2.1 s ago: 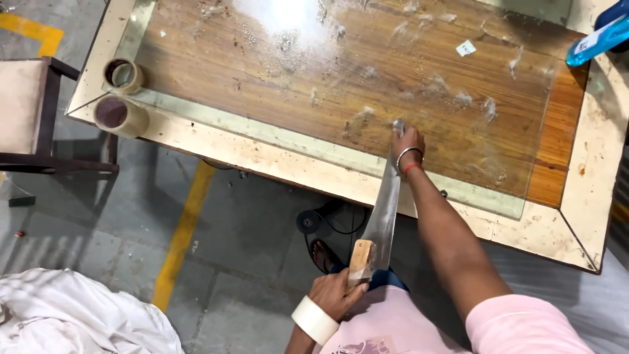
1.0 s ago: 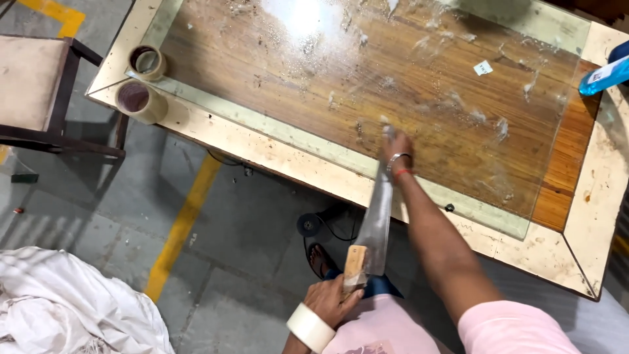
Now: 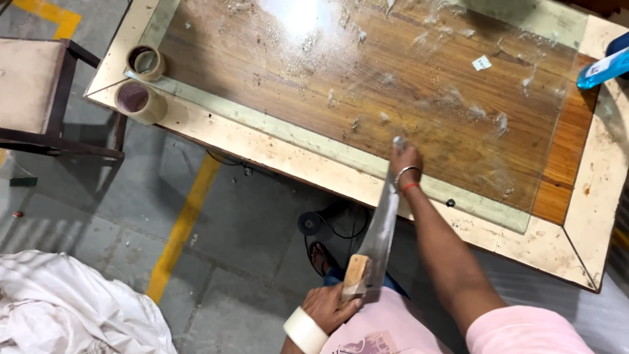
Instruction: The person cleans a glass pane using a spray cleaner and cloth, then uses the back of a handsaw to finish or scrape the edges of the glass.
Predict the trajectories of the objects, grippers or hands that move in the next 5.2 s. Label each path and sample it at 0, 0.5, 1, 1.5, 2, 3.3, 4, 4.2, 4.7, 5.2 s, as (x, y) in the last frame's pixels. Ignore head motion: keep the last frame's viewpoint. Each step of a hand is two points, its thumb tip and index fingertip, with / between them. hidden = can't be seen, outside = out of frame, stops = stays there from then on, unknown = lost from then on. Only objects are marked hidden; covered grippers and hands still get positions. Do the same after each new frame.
handsaw with wooden handle: (381, 228) (389, 233) (379, 229) (361, 230) (341, 214) (471, 253) (528, 239) (545, 242) (543, 238) (554, 242)
left hand: (359, 303)/(346, 300) (359, 308)/(346, 303) (354, 302)/(341, 297) (341, 304)/(334, 292) (334, 295)/(328, 279) unknown
right hand: (392, 144)/(397, 148) (400, 153)/(406, 157) (392, 146)/(397, 150) (372, 146)/(376, 144) (350, 131)/(355, 129) (534, 193)/(536, 196) (562, 171)/(564, 174) (564, 172)/(567, 168) (568, 165)/(570, 167) (566, 169)/(567, 171)

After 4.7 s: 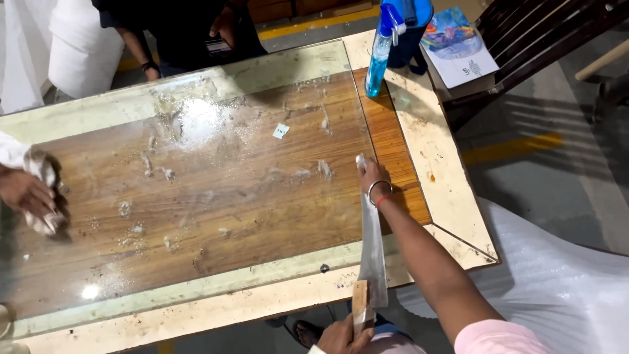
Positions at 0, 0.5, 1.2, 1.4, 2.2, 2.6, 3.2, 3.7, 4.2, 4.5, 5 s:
handsaw with wooden handle: (371, 248) (382, 246) (370, 244) (359, 242) (370, 209) (347, 216) (333, 204) (319, 208) (298, 208) (299, 193) (308, 171)
left hand: (371, 327)/(364, 308) (376, 328)/(372, 318) (365, 326)/(363, 314) (364, 326)/(361, 311) (374, 279)/(360, 275) (360, 286)/(350, 282) (338, 275)/(327, 277) (323, 283)/(317, 279) (320, 277)/(307, 280) (310, 257)/(301, 260) (322, 236)/(312, 246)
right hand: (365, 163)/(371, 161) (366, 167)/(372, 165) (354, 168)/(359, 166) (348, 163)/(354, 161) (358, 132)/(364, 133) (318, 144)/(322, 140) (311, 138)/(317, 136) (298, 142)/(304, 144) (268, 142)/(274, 142) (269, 131)/(276, 129) (269, 118)/(274, 115)

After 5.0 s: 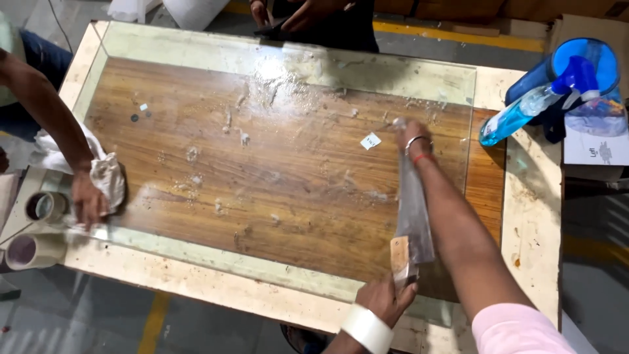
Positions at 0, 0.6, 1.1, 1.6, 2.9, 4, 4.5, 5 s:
handsaw with wooden handle: (412, 206) (384, 212) (372, 209) (383, 203) (338, 220) (274, 293) (337, 290) (314, 288)
left hand: (413, 290)/(392, 290) (401, 297)/(383, 294) (381, 291)/(362, 290) (373, 281)/(356, 279) (326, 307)/(322, 301) outside outside outside
right hand: (385, 130)/(390, 128) (367, 131)/(373, 133) (351, 130)/(356, 128) (368, 124)/(374, 124) (324, 140)/(331, 138) (263, 194)/(273, 189) (338, 192)/(350, 189) (315, 190)/(329, 188)

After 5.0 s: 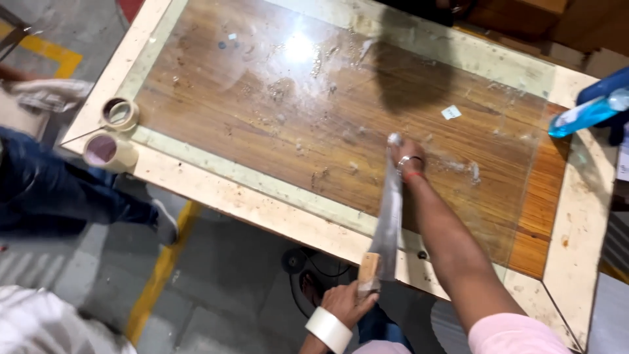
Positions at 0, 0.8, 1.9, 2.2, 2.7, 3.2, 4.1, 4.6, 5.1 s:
handsaw with wooden handle: (387, 224) (397, 267) (364, 271) (425, 281) (365, 282) (418, 301) (376, 282) (415, 288) (464, 305)
left hand: (374, 294)/(358, 290) (369, 342)/(357, 335) (354, 353)/(346, 342) outside/(380, 345) outside/(347, 350) outside outside/(344, 352) outside/(374, 350) outside
right hand: (389, 144)/(398, 145) (408, 184)/(413, 187) (376, 182)/(381, 185) (440, 199)/(446, 203) (375, 189)/(379, 190) (440, 217)/(447, 224) (398, 200)/(404, 205) (438, 209)/(444, 212) (489, 232)/(494, 238)

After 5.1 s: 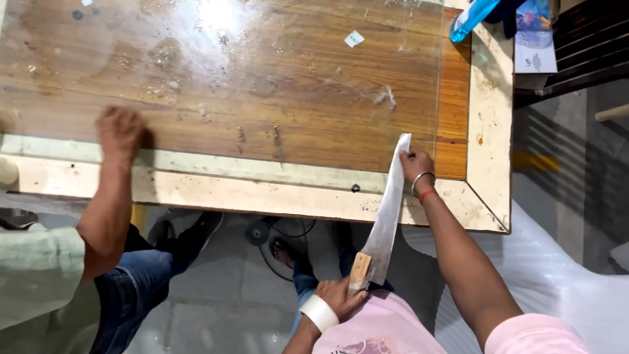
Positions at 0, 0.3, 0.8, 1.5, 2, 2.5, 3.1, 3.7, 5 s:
handsaw with wooden handle: (385, 222) (395, 209) (329, 204) (291, 202) (396, 208) (327, 191) (399, 179) (329, 175) (400, 174)
left hand: (366, 294)/(354, 284) (379, 281)/(367, 277) (332, 275)/(323, 271) (299, 275)/(291, 271) (375, 279)/(362, 271) (332, 259)/(322, 256) (379, 244)/(365, 238) (330, 239)/(321, 235) (384, 242)/(367, 239)
right hand: (402, 152)/(408, 157) (403, 139)/(409, 144) (325, 130)/(330, 132) (286, 126)/(293, 129) (409, 142)/(416, 146) (324, 115)/(333, 119) (406, 115)/(412, 119) (328, 104)/(332, 106) (404, 111)/(410, 117)

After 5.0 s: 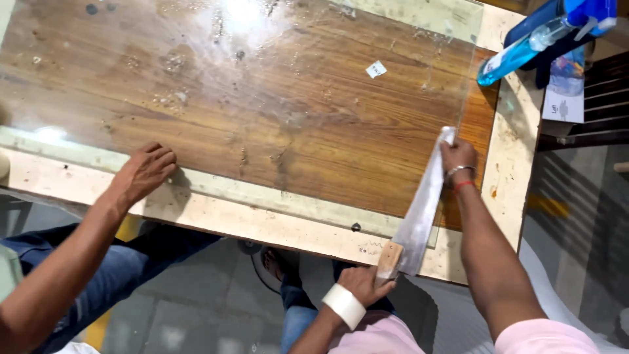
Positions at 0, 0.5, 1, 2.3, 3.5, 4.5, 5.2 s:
handsaw with wooden handle: (421, 211) (425, 206) (349, 193) (352, 203) (398, 244) (329, 235) (375, 244)
left hand: (391, 286)/(373, 276) (397, 282)/(379, 275) (345, 267)/(333, 262) (341, 280)/(328, 274) (356, 314)/(344, 300) (322, 313)/(313, 306) (354, 323)/(343, 311)
right hand: (436, 141)/(441, 147) (432, 134)/(438, 141) (355, 116)/(365, 121) (360, 126)/(368, 132) (419, 170)/(423, 174) (340, 149)/(349, 154) (394, 165)/(401, 170)

